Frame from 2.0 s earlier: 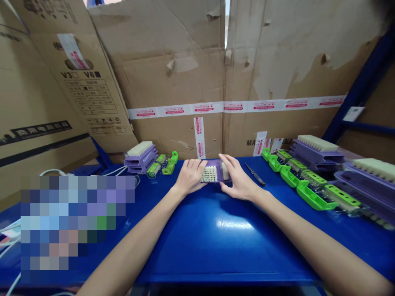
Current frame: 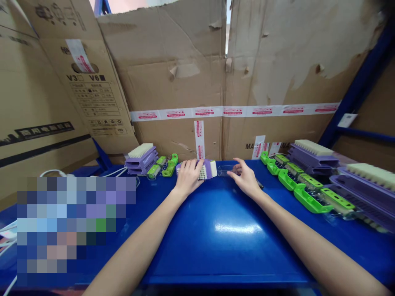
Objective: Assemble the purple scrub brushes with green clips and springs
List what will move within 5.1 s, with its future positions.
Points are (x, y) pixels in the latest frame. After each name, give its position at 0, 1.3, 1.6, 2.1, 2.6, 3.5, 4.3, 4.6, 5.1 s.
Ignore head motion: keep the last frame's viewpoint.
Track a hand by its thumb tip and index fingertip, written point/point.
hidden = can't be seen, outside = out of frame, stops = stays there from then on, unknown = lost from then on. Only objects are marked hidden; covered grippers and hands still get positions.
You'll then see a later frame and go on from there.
clear plastic cover: (225, 170) (233, 170) stops
small black screwdriver: (260, 184) (237, 164) (235, 166) (234, 167) (234, 167) (222, 174) (220, 172) (219, 174) (241, 164)
left hand: (202, 177)/(203, 160) (213, 171)/(211, 163) (213, 169)/(213, 163) (213, 170)/(214, 164) (214, 171)/(214, 165) (212, 169)/(212, 164) stops
right hand: (228, 171)/(232, 159) (238, 167)/(233, 167) (235, 168)/(230, 169) (232, 169)/(227, 169) (232, 169)/(228, 170) (223, 177)/(222, 181) (222, 176)/(220, 180) (221, 179)/(219, 181) (242, 165)/(241, 169)

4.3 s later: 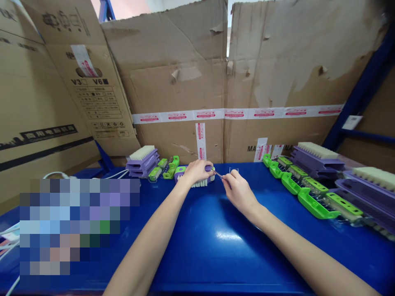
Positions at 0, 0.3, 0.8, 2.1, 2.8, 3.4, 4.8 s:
purple scrub brush body: (194, 175) (194, 175) (193, 175) (195, 176) (202, 175) (210, 171) (208, 172)
clear plastic cover: (234, 170) (234, 170) (234, 170) hidden (235, 177) (223, 191) hidden
small black screwdriver: (222, 176) (221, 178) (243, 167) (251, 173) (249, 172) stops
small white roller: (212, 174) (212, 174) (212, 172) hidden (234, 177) (224, 190) hidden
green U-shaped clip: (181, 169) (181, 169) (179, 169) (196, 168) stops
left hand: (215, 173)/(213, 168) (214, 173)/(213, 168) (216, 172)/(212, 167) (241, 171)/(236, 167) (213, 171)/(200, 165) (218, 174)/(207, 166) (148, 192)/(151, 194)
right hand: (224, 179)/(222, 183) (222, 182)/(221, 185) (244, 169)/(243, 172) (253, 177)/(252, 176) (228, 178)/(232, 171) (226, 179)/(228, 190) (229, 177)/(235, 189)

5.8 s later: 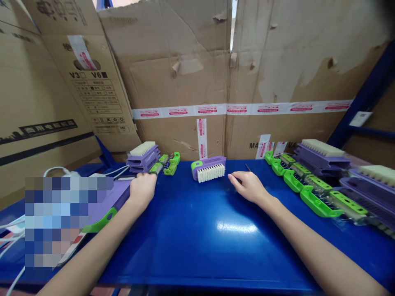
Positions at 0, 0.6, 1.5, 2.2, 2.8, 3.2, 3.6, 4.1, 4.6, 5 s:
purple scrub brush body: (209, 169) (209, 169) (221, 174) (220, 171) (219, 173) (221, 174) (221, 174) (222, 172) (220, 172) (222, 175)
small black screwdriver: (248, 168) (248, 168) hidden hidden hidden hidden hidden hidden (251, 171) (251, 157)
green U-shaped clip: (196, 164) (196, 164) (207, 172) hidden hidden hidden hidden hidden hidden (212, 163)
left hand: (147, 181)/(151, 183) (172, 172)/(165, 170) (215, 178)/(212, 167) (208, 185)/(210, 161) (208, 187)/(208, 166) (209, 187)/(210, 168) (207, 184)/(210, 170) (207, 182)/(212, 168) (210, 186)/(210, 163) (203, 180)/(211, 163)
right hand: (229, 175)/(237, 186) (229, 176)/(236, 186) (228, 173)/(231, 163) (231, 181)/(231, 155) (232, 181)/(229, 157) (234, 180)/(229, 157) (236, 179)/(228, 158) (235, 176)/(230, 156) (250, 173)/(252, 167) (251, 160)/(248, 156)

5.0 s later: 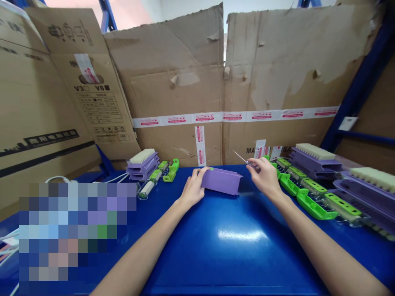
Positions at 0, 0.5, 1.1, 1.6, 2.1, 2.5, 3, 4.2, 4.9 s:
small black screwdriver: (248, 162) (238, 173) (241, 175) (242, 176) (237, 177) (237, 173) (237, 176) (247, 167) hidden
green U-shaped clip: (210, 169) (214, 172) (210, 177) (212, 176) (208, 175) (209, 176) (210, 175) (207, 178) (203, 188)
left hand: (202, 186)/(210, 168) (207, 193)/(215, 173) (212, 186)/(213, 171) (214, 187)/(215, 172) (212, 186)/(212, 172) (214, 188)/(214, 173) (214, 187)/(215, 172) (216, 189)/(214, 175) (215, 188)/(212, 181)
right hand: (248, 165)/(245, 161) (236, 174)/(232, 174) (240, 175)/(236, 178) (241, 175)/(236, 178) (237, 176)/(231, 177) (239, 171)/(232, 174) (238, 176)/(232, 176) (248, 167)/(244, 167) (227, 182)/(230, 164)

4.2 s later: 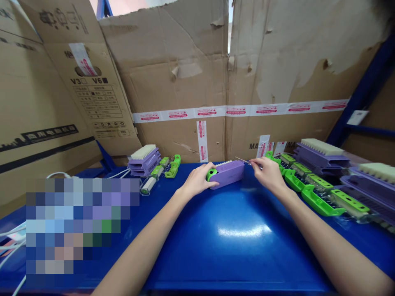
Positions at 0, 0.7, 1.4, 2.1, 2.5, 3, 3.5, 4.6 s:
purple scrub brush body: (226, 173) (228, 178) (232, 176) (231, 172) (236, 170) (229, 176) stops
green U-shaped clip: (211, 173) (208, 185) (200, 184) (194, 185) stops
metal coil spring: hidden hidden hidden hidden (189, 153) (217, 159) (225, 167) (190, 153)
small light green plate: hidden hidden hidden hidden (207, 142) (234, 152) (243, 173) (237, 158)
left hand: (219, 185)/(216, 171) (218, 184)/(214, 177) (203, 173)/(202, 172) (212, 178)/(215, 175) (185, 160)/(186, 155) (206, 166)/(207, 160) (210, 168)/(212, 161) (186, 156)/(183, 162)
right hand: (252, 163)/(247, 163) (230, 178)/(233, 160) (234, 173)/(238, 159) (235, 170)/(239, 154) (240, 165)/(245, 155) (241, 162)/(242, 151) (245, 158)/(239, 154) (238, 167)/(240, 150)

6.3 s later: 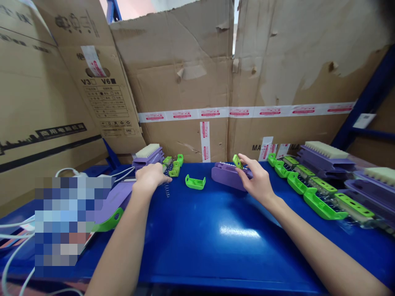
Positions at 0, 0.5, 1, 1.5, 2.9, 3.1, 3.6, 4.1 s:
left hand: (171, 180)/(161, 176) (162, 190)/(164, 183) (167, 181)/(165, 175) (220, 174)/(212, 169) (163, 170)/(162, 171) (161, 171)/(158, 170) (160, 172)/(157, 170) (159, 176)/(156, 172)
right hand: (238, 169)/(238, 154) (238, 169)/(238, 154) (242, 162)/(245, 150) (242, 163)/(240, 152) (229, 177)/(224, 166) stops

